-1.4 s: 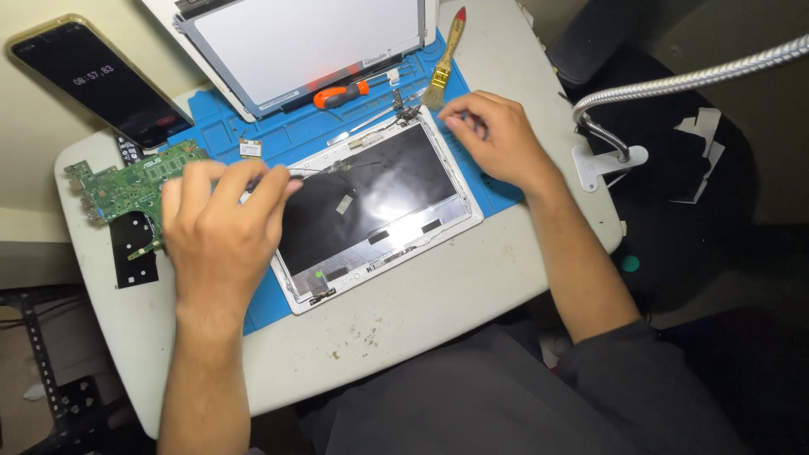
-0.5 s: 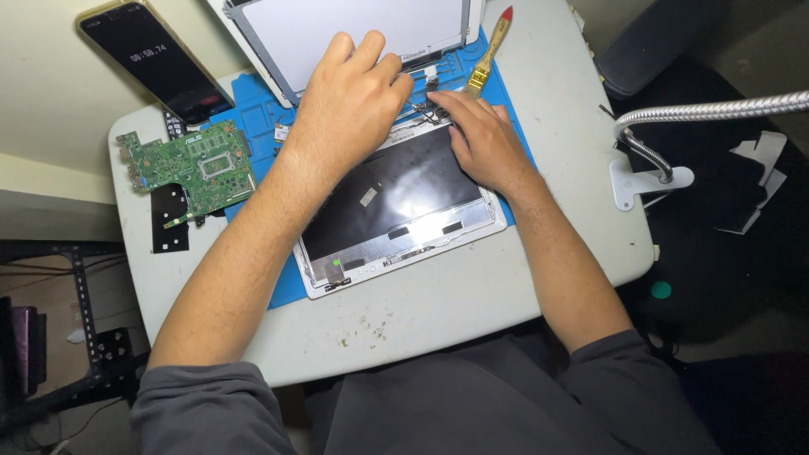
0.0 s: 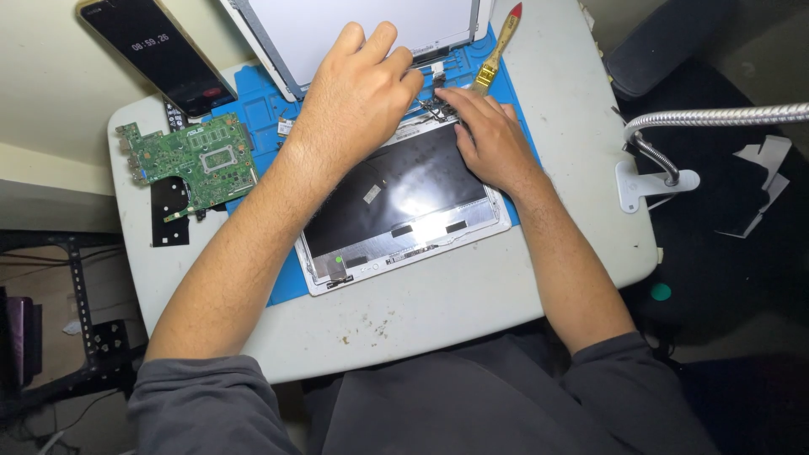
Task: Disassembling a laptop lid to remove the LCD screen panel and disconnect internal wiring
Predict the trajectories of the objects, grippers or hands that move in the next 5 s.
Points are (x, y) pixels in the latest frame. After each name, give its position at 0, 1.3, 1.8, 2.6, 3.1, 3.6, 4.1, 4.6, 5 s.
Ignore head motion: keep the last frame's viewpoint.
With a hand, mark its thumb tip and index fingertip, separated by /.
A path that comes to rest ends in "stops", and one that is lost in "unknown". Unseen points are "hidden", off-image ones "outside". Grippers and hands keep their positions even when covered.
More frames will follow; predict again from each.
left hand: (391, 72)/(390, 96) (466, 79)/(445, 96) (452, 71)/(452, 79) (451, 63)/(449, 80) (461, 62)/(449, 84) (455, 62)/(452, 75) (460, 66)/(452, 77) (443, 62)/(449, 81) (435, 63)/(439, 79)
right hand: (461, 128)/(438, 92) (448, 140)/(448, 116) (445, 139)/(455, 109) (442, 138)/(451, 122) stops

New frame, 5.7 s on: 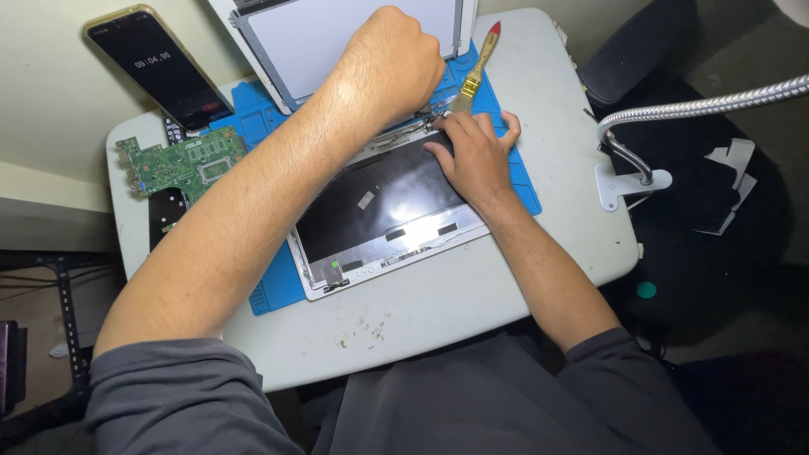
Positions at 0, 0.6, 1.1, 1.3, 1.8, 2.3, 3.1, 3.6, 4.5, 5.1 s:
left hand: (407, 66)/(395, 91) (404, 59)/(389, 84) (416, 67)/(404, 86) (422, 66)/(409, 83) (425, 71)/(417, 84) (453, 69)/(443, 72) (442, 55)/(439, 71) (430, 50)/(433, 73) (427, 55)/(423, 73) (430, 44)/(442, 71)
right hand: (427, 143)/(436, 128) (449, 130)/(457, 138) (451, 132)/(455, 137) (448, 136)/(455, 139) (449, 135)/(455, 139) (446, 136)/(454, 139) (448, 136)/(452, 140) (446, 135)/(442, 135) (441, 134)/(450, 141) (446, 132)/(453, 138)

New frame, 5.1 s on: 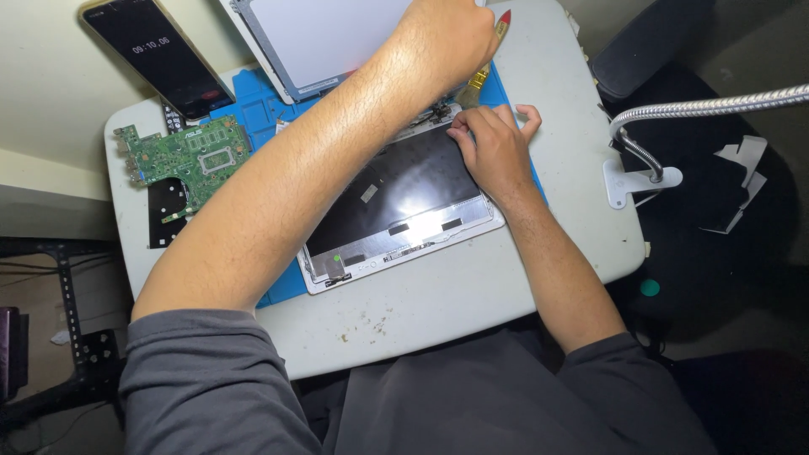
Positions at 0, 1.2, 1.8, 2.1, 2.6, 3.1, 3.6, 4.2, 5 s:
left hand: (440, 32)/(450, 61) (404, 41)/(404, 63) (402, 41)/(393, 63) (427, 52)/(421, 68) (429, 53)/(423, 68) (432, 53)/(426, 64) (438, 47)/(437, 63) (462, 50)/(465, 60) (446, 33)/(441, 59)
right hand: (453, 124)/(461, 132) (455, 119)/(463, 125) (454, 122)/(458, 131) (463, 123)/(462, 131) (457, 127)/(448, 116) (455, 127)/(451, 129) stops

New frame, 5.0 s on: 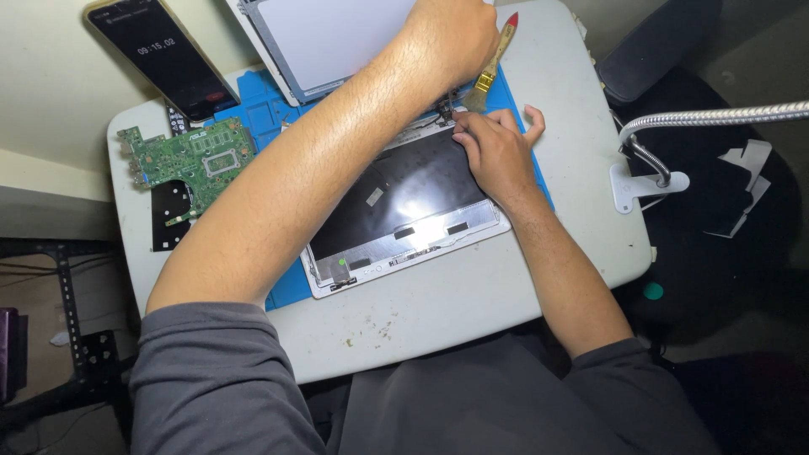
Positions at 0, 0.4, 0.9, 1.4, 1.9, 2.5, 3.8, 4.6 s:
left hand: (452, 36)/(447, 63) (451, 40)/(453, 61) (458, 49)/(450, 59) (454, 48)/(446, 59) (453, 51)/(451, 62) (455, 47)/(452, 62) (463, 53)/(450, 76) (435, 54)/(431, 74)

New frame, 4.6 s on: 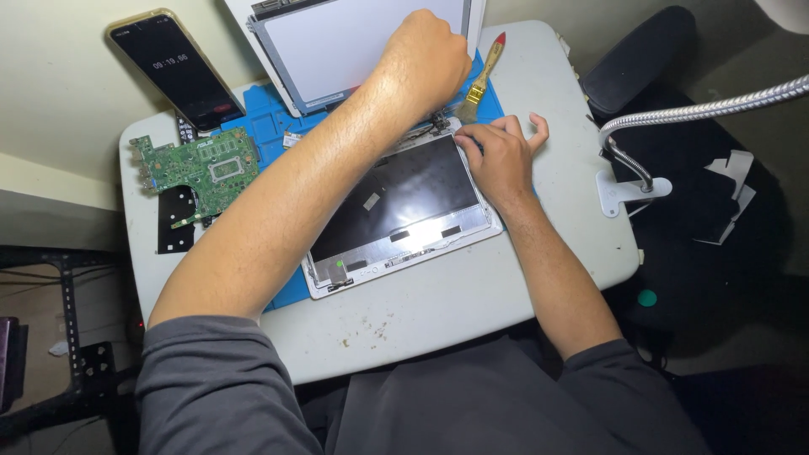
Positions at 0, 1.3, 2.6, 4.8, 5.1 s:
right hand: (460, 135)/(459, 141) (462, 134)/(457, 138) (454, 139)/(454, 145) (505, 107)/(499, 108) (489, 117)/(483, 116)

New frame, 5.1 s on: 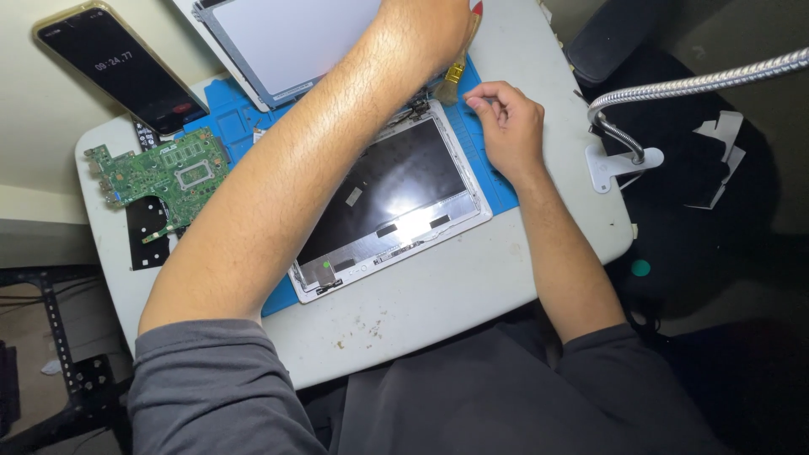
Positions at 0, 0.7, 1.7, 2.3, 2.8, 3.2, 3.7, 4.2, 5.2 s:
thin black precision screwdriver: hidden hidden hidden (327, 181) (327, 191) (329, 194) (325, 191) (326, 197) (317, 197)
right hand: (473, 98)/(467, 97) (460, 109)/(457, 110) (459, 110)/(460, 112) (424, 129)/(426, 126) (399, 155)/(401, 154) (396, 158)/(398, 158) (469, 110)/(472, 114) (498, 153)/(503, 152) (503, 148)/(511, 152)

